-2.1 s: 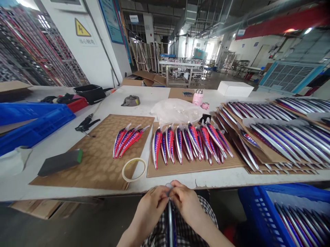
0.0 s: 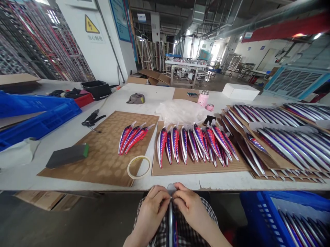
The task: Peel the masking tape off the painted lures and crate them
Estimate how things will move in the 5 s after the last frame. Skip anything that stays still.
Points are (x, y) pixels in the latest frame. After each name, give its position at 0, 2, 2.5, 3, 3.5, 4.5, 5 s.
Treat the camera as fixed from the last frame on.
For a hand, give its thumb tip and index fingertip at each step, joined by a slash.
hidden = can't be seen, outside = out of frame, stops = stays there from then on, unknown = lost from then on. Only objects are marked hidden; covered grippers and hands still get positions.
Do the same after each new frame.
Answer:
masking tape roll: (139, 167) (137, 168) (138, 185) (170, 194) (183, 195) (132, 165) (134, 167)
red and purple fishing lure: (172, 220) (178, 140) stops
left hand: (167, 198)/(170, 203) (134, 176)/(139, 170) (125, 199)/(125, 185) (153, 216)/(155, 224) (166, 213)/(168, 215) (121, 146)/(121, 148) (143, 139)/(141, 127)

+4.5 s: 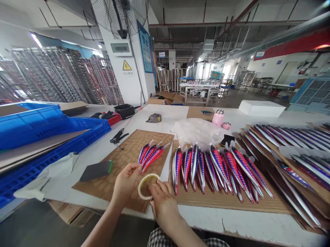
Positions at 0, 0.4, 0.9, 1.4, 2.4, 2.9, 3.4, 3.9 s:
masking tape roll: (149, 187) (151, 188) (155, 191) stops
red and purple fishing lure: (154, 158) (160, 153) (163, 233) outside outside outside outside outside
left hand: (141, 166)/(141, 167) (160, 158)/(159, 145) (163, 245)/(153, 214) outside/(190, 231) (191, 235)/(193, 241) (185, 232)/(187, 238) (182, 226)/(188, 226) (184, 233)/(189, 238)
right hand: (154, 202)/(147, 189) (157, 198)/(151, 189) (185, 223)/(184, 203) (200, 246)/(192, 228) (199, 237)/(195, 242) (195, 231)/(193, 240) (193, 231)/(191, 240) (195, 233)/(189, 235)

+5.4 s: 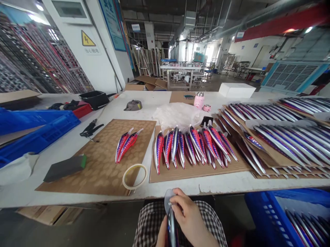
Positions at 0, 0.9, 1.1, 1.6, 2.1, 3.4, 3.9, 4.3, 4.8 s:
masking tape roll: (135, 176) (135, 176) (134, 177) (134, 192) (161, 190) (124, 176) stops
red and purple fishing lure: (172, 223) (148, 151) stops
red and purple fishing lure: (129, 143) (129, 143) (129, 143) (129, 143) (129, 143) (134, 140) (138, 199) (170, 231) (170, 232)

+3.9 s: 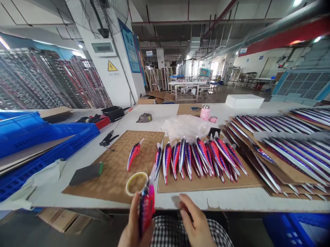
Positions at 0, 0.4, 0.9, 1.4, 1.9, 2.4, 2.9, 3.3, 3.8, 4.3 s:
red and purple fishing lure: (146, 208) outside outside (177, 246) (178, 245) (177, 245) (177, 246) (177, 245) (178, 243) (177, 246)
right hand: (183, 213)/(179, 198) (181, 222)/(171, 212) (180, 223)/(170, 214) (177, 217)/(176, 225) (178, 214)/(176, 223) (177, 213)/(175, 223) (179, 215)/(175, 221) (178, 215)/(177, 225) (180, 216)/(172, 208) (181, 216)/(176, 220)

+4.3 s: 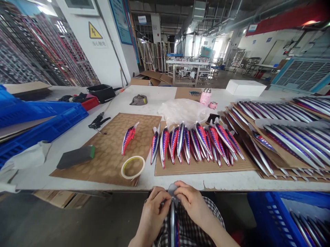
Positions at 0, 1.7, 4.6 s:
red and purple fishing lure: (174, 221) (169, 139) (169, 139)
red and purple fishing lure: (129, 137) (129, 137) (173, 222)
left hand: (168, 199)/(171, 203) (128, 206)/(133, 201) (161, 226)/(158, 199)
right hand: (179, 196)/(173, 200) (137, 173)/(134, 177) (178, 203)/(166, 192)

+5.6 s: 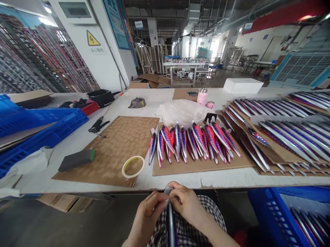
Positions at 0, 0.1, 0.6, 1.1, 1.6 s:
left hand: (165, 202)/(168, 202) (164, 204)/(168, 187) (164, 199)/(165, 201) (165, 199)/(168, 201) (164, 200)/(167, 206)

